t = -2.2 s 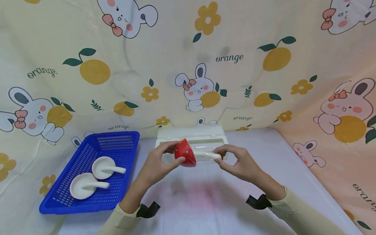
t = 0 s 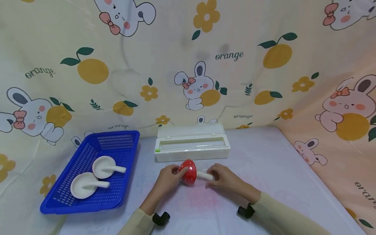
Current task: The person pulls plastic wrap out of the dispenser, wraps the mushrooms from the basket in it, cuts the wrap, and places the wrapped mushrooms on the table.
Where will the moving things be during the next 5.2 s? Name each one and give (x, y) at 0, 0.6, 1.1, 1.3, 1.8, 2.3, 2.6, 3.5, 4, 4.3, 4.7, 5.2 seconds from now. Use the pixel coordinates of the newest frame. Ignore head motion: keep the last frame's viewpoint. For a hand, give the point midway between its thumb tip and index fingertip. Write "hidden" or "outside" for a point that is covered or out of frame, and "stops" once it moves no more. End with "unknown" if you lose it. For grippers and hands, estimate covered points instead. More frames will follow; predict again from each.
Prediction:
red-capped toy mushroom: (193, 173) (193, 170) (192, 167) (193, 166) (194, 164) (192, 150) (191, 142) (192, 132) (192, 129) (193, 130) (192, 144) (191, 160)
sheet of clear plastic wrap: (198, 164) (198, 163) (197, 161) (198, 161) (199, 160) (199, 147) (198, 141) (198, 135) (198, 134) (199, 136) (198, 142) (197, 154)
left hand: (188, 169) (186, 166) (188, 166) (188, 166) (188, 161) (185, 148) (183, 141) (182, 130) (183, 128) (183, 130) (182, 143) (183, 158)
right hand: (209, 180) (210, 174) (210, 171) (210, 169) (211, 171) (212, 155) (212, 146) (214, 135) (215, 132) (216, 134) (215, 147) (213, 163)

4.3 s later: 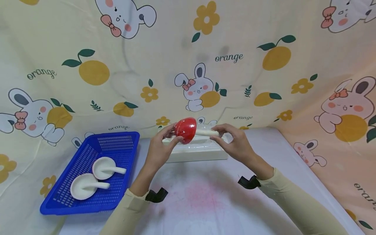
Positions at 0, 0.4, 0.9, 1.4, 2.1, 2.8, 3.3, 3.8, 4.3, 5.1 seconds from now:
red-capped toy mushroom: (193, 131) (191, 145) (190, 161) (191, 170) (192, 169) (191, 166) (192, 167) (192, 167) (189, 167) (189, 167)
sheet of clear plastic wrap: (199, 136) (190, 142) (189, 151) (192, 158) (193, 161) (192, 160) (191, 161) (191, 163) (187, 163) (174, 164)
left hand: (183, 131) (182, 144) (183, 159) (185, 169) (186, 167) (186, 165) (185, 165) (181, 164) (164, 159) (165, 151)
right hand: (215, 135) (215, 148) (213, 164) (213, 174) (212, 171) (210, 168) (211, 169) (214, 166) (209, 156) (191, 146)

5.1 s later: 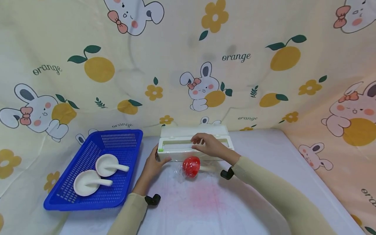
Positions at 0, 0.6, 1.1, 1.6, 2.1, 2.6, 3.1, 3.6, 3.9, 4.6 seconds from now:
green slide cutter: (160, 150) (160, 150) (160, 150) (160, 150) (160, 150) (161, 151) (160, 151) (161, 151) (162, 151) (169, 151)
right hand: (195, 146) (184, 145) (177, 145) (170, 148) (167, 150) (166, 151) (166, 151) (168, 151) (169, 150) (175, 151)

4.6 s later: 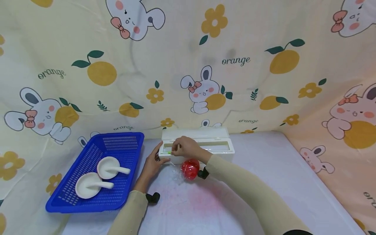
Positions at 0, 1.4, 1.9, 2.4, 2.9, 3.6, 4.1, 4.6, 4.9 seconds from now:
sheet of clear plastic wrap: (186, 170) (186, 170) (186, 170) (186, 170) (186, 170) (186, 170) (186, 170) (202, 173) (202, 174)
green slide cutter: (170, 153) (196, 151) (220, 150) (229, 151) stops
left hand: (169, 149) (169, 150) (169, 149) (170, 150) (168, 151) (170, 163) (175, 163) (179, 167) (184, 174)
right hand: (176, 153) (201, 152) (224, 152) (234, 152) (237, 151) (229, 157) (227, 169) (220, 179) (217, 183)

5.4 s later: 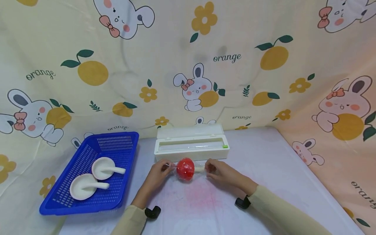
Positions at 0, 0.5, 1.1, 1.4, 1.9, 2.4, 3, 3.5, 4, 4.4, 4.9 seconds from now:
red-capped toy mushroom: (190, 169) (190, 168) (189, 167) (190, 165) (190, 164) (192, 160) (191, 160) (190, 160) (189, 159) (189, 159) (184, 160)
sheet of clear plastic wrap: (192, 169) (191, 168) (191, 167) (192, 165) (192, 164) (193, 160) (193, 160) (192, 160) (192, 160) (191, 160) (189, 163)
left hand: (177, 167) (177, 168) (178, 168) (178, 166) (178, 163) (179, 158) (181, 158) (182, 158) (180, 158) (180, 156) (178, 155)
right hand: (210, 173) (206, 171) (205, 168) (207, 166) (208, 167) (211, 162) (209, 164) (210, 164) (208, 162) (209, 161) (207, 164)

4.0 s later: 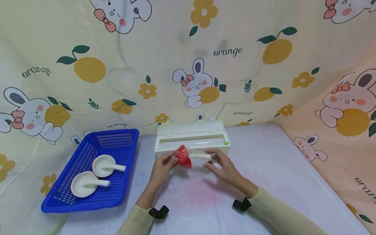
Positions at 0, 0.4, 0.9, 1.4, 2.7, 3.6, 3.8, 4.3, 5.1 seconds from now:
red-capped toy mushroom: (190, 157) (189, 157) (185, 157) (185, 159) (186, 161) (188, 163) (189, 162) (192, 162) (217, 145)
sheet of clear plastic wrap: (193, 157) (192, 157) (189, 160) (189, 161) (189, 163) (190, 165) (191, 165) (195, 165) (219, 148)
left hand: (181, 155) (180, 154) (178, 153) (178, 153) (180, 155) (183, 157) (185, 157) (187, 158) (170, 150)
right hand: (208, 159) (210, 158) (207, 162) (207, 165) (202, 167) (202, 170) (203, 171) (208, 169) (232, 156)

